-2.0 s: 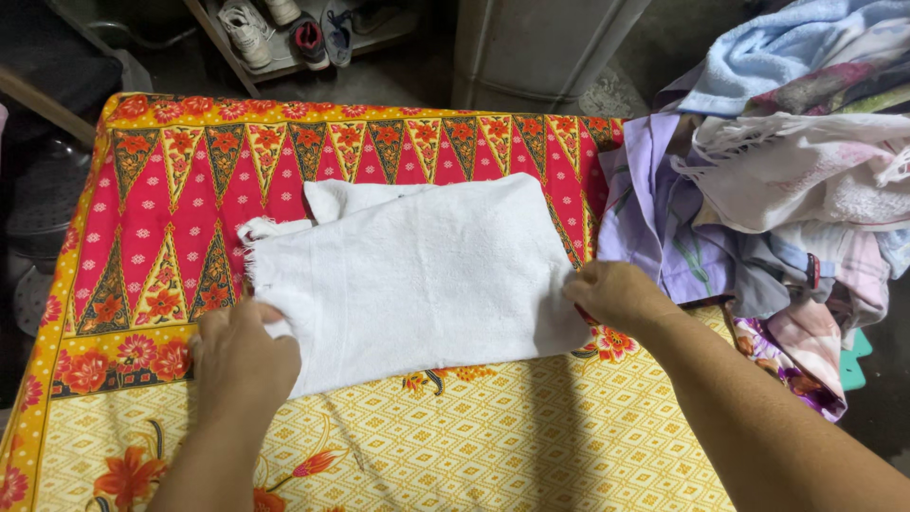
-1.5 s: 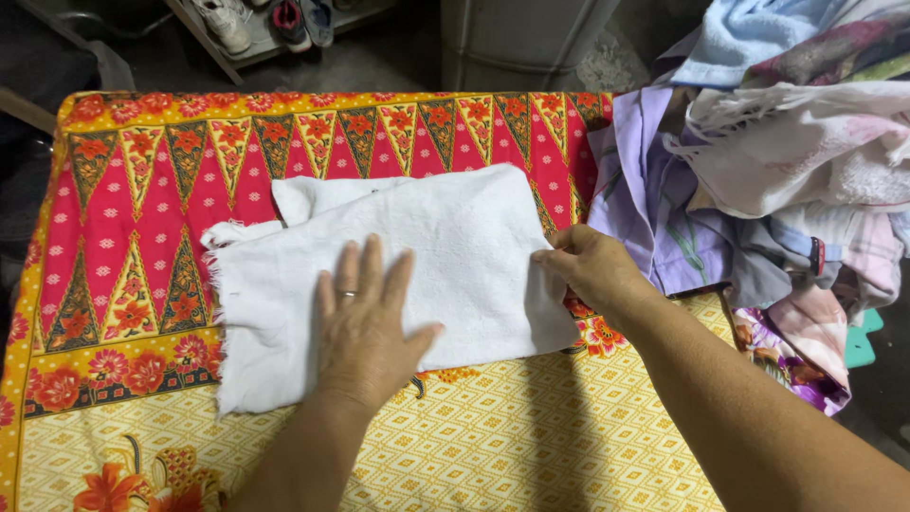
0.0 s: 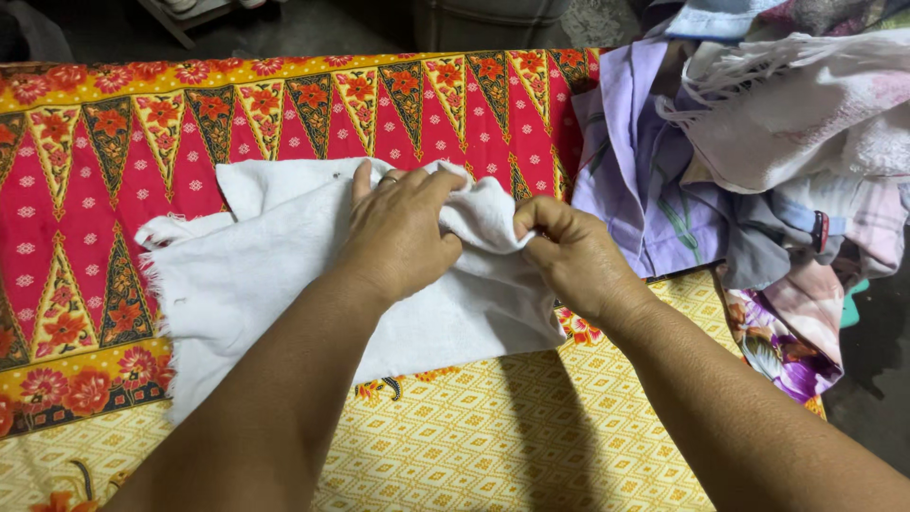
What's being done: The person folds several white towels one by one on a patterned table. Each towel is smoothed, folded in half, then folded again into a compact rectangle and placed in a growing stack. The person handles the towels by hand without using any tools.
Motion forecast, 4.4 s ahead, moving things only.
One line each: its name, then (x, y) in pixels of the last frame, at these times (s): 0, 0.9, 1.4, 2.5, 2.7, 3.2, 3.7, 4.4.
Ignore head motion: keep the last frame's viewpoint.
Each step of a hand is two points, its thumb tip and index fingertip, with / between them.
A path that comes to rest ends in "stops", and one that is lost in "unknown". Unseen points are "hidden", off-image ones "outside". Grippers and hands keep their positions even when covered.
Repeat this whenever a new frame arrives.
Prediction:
plain white towel with frayed edge: (373, 284) (353, 269) (407, 279) (409, 276) (402, 271) (391, 280) (374, 266) (358, 264)
left hand: (447, 232)/(451, 169) (503, 244)/(493, 222) (470, 190)/(441, 185) (524, 155)/(503, 144) (530, 166)/(504, 132) (385, 228)/(394, 201) (362, 205)/(353, 165) (471, 227)/(441, 141)
right hand: (515, 240)/(510, 240) (530, 223)/(517, 219) (527, 238)/(516, 227) (515, 191)/(507, 186) (521, 185)/(507, 167) (537, 170)/(527, 170) (525, 167)/(520, 160) (533, 170)/(525, 153)

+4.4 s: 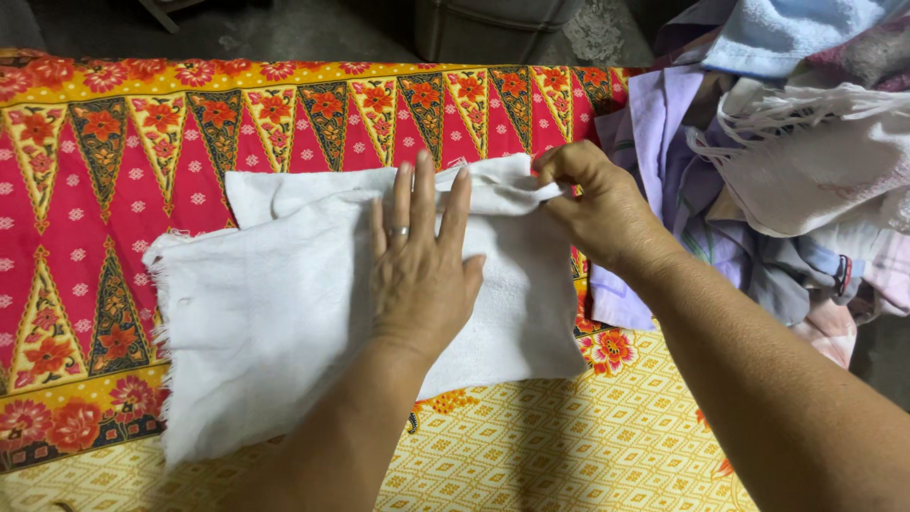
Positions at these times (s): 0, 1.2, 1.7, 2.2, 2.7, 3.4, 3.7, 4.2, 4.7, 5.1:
left hand: (484, 260)/(459, 171) (384, 287)/(355, 225) (227, 258)/(161, 257) (264, 300)/(186, 272) (271, 283)/(215, 264) (380, 334)/(360, 286) (256, 270)/(238, 261) (192, 283)/(178, 298) (221, 335)/(194, 338) (227, 351)/(179, 331)
right hand: (551, 203)/(544, 186) (486, 286)/(493, 223) (496, 283)/(509, 218) (495, 281)/(508, 215) (493, 282)/(504, 215) (493, 283)/(504, 213) (495, 284)/(505, 214) (493, 285)/(505, 214) (495, 285)/(503, 211) (457, 309)/(460, 243)

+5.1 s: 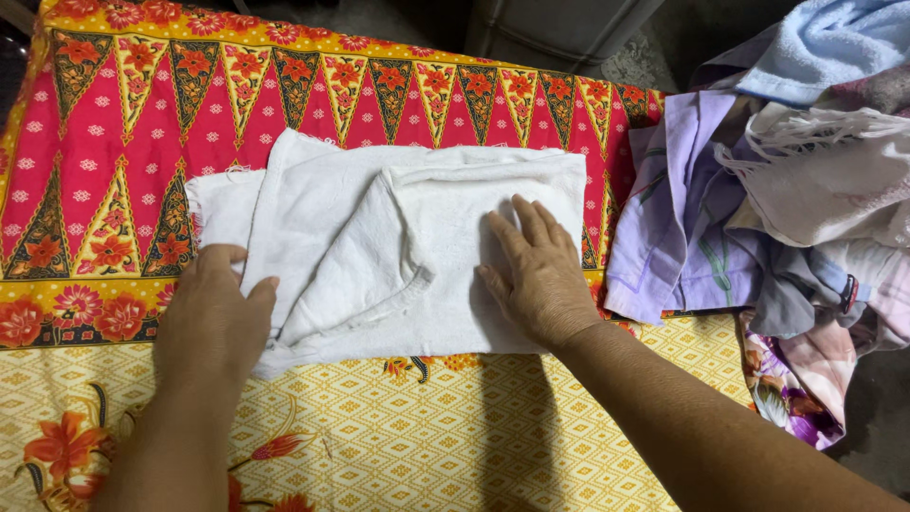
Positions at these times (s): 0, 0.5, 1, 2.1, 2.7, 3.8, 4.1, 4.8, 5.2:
plain white towel with frayed edge: (394, 253) (394, 247) (396, 254) (397, 250) (402, 256) (402, 250) (406, 248) (393, 237) (365, 220)
left hand: (275, 277)/(235, 254) (383, 294)/(364, 252) (303, 237)/(260, 226) (353, 314)/(351, 294) (193, 225)/(177, 214) (329, 219)/(291, 171) (426, 245)/(393, 183) (495, 311)/(491, 263) (309, 209)/(358, 209)
right hand: (484, 271)/(495, 211) (486, 282)/(485, 223) (488, 282)/(488, 226) (501, 278)/(488, 228) (499, 272)/(495, 220) (519, 214)/(543, 162) (538, 223)/(571, 194) (534, 226)/(522, 193) (403, 225)/(388, 156)

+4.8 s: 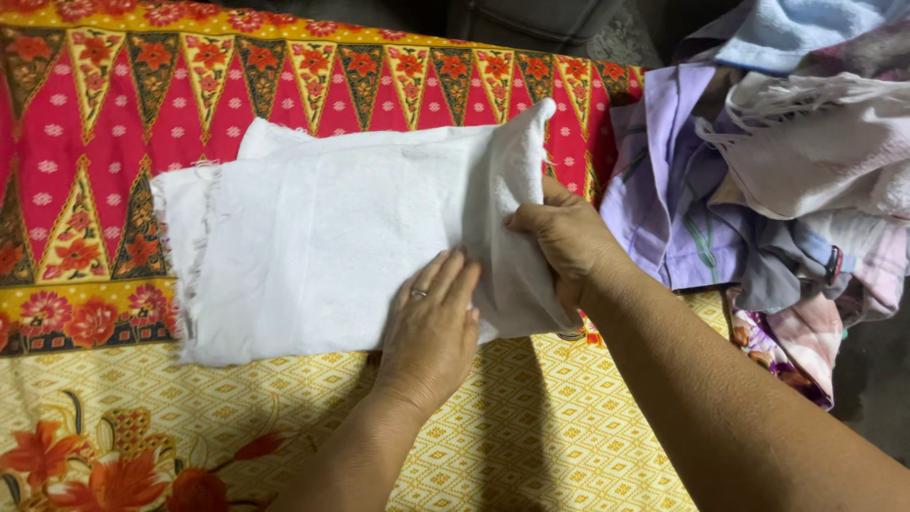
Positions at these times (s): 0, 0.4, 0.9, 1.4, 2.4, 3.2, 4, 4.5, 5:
plain white towel with frayed edge: (363, 239) (331, 224) (290, 253) (306, 247) (287, 262) (291, 264) (292, 259) (96, 164) (100, 183)
left hand: (473, 309)/(467, 259) (269, 216)/(326, 212) (276, 246)/(288, 242) (312, 268)/(256, 258) (209, 283)/(191, 274) (258, 230)/(206, 180) (248, 257)/(203, 236) outside (131, 188)/(41, 127)
right hand: (507, 219)/(494, 185) (364, 229)/(345, 156) (309, 249)/(288, 205) (396, 258)/(371, 244) (340, 305)/(323, 236) (362, 301)/(344, 231) (353, 274)/(364, 207) (313, 231)/(322, 167) (306, 209)/(313, 151)

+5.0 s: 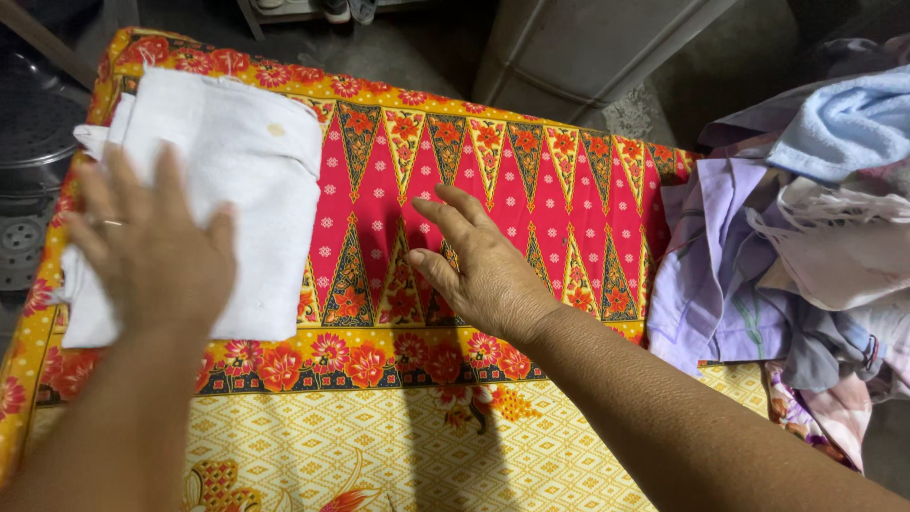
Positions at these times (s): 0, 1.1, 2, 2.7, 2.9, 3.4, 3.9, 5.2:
plain white towel with frayed edge: (199, 206) (261, 198) stops
white fringed towel with red stripe and print: (842, 245) (842, 245) (775, 211) (818, 270) (821, 284) (772, 295) (684, 325) (497, 296)
left hand: (228, 214)/(160, 150) (868, 273)/(857, 229) outside outside outside/(879, 233) (732, 332)/(739, 257) (544, 294)/(538, 279) (480, 249)/(481, 237)
right hand: (414, 255)/(420, 201) (874, 253)/(888, 212) outside outside outside (730, 307)/(725, 307) (623, 335)/(621, 321) (679, 311)/(665, 313)

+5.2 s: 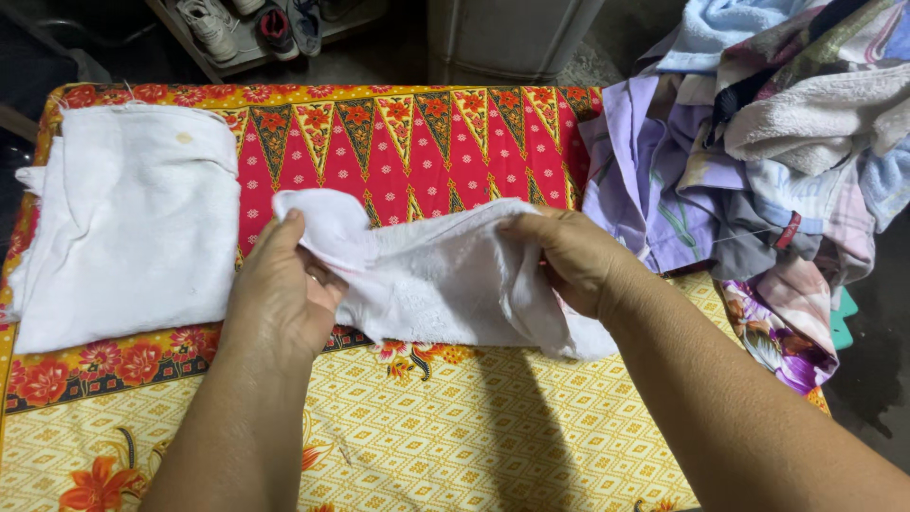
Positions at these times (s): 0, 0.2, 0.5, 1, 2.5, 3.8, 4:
white fringed towel with red stripe and print: (444, 277) (455, 277) (470, 279) (481, 303) (465, 294) (452, 317) (449, 316)
left hand: (299, 211)/(314, 204) (318, 218)/(333, 207) (421, 219)/(438, 220) (449, 246)/(451, 235) (375, 210)/(407, 199) (398, 219)/(420, 213) (418, 209)/(433, 202)
right hand: (503, 232)/(498, 238) (519, 212)/(511, 212) (496, 211)/(473, 214) (458, 250)/(448, 237) (468, 228)/(481, 219) (441, 230)/(451, 238) (469, 227)/(471, 235)

